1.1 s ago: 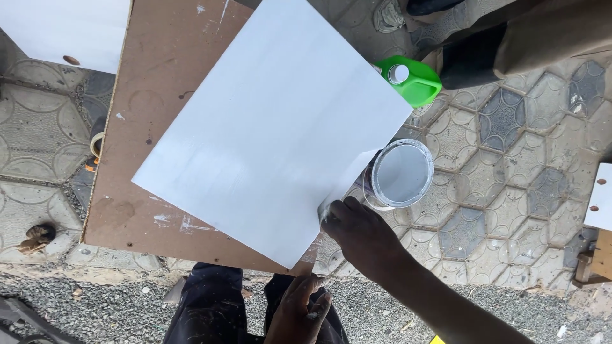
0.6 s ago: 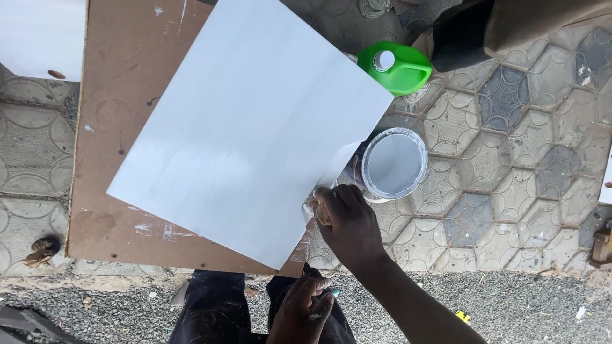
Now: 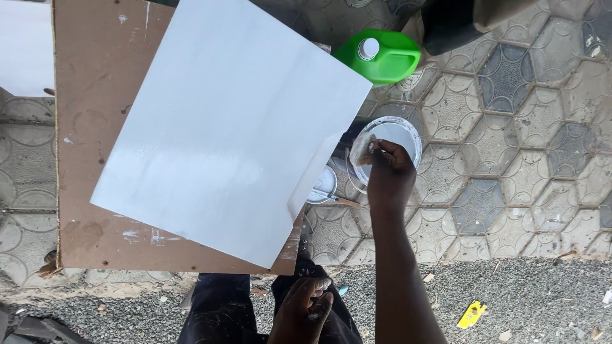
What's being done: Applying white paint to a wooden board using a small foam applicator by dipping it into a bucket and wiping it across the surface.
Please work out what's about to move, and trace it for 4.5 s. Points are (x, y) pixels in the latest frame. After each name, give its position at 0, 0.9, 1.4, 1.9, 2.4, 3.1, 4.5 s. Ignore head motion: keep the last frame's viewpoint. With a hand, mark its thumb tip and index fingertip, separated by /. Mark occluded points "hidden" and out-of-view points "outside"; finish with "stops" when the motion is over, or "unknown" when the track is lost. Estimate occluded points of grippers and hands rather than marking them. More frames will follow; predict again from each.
small foam applicator: (362, 150) (346, 181) (315, 226) (294, 224) (310, 170) (310, 237) (357, 141)
left hand: (329, 298)/(329, 282) (333, 300)/(333, 288) (307, 289)/(308, 279) (254, 272)/(261, 266) (268, 256)/(275, 248) (282, 249)/(288, 241) (255, 252)/(260, 242)
right hand: (374, 141)/(373, 142) (359, 189)/(360, 170) (329, 227)/(320, 211) (307, 224)/(294, 224) (319, 180)/(319, 177) (325, 237)/(310, 243) (366, 133)/(366, 142)

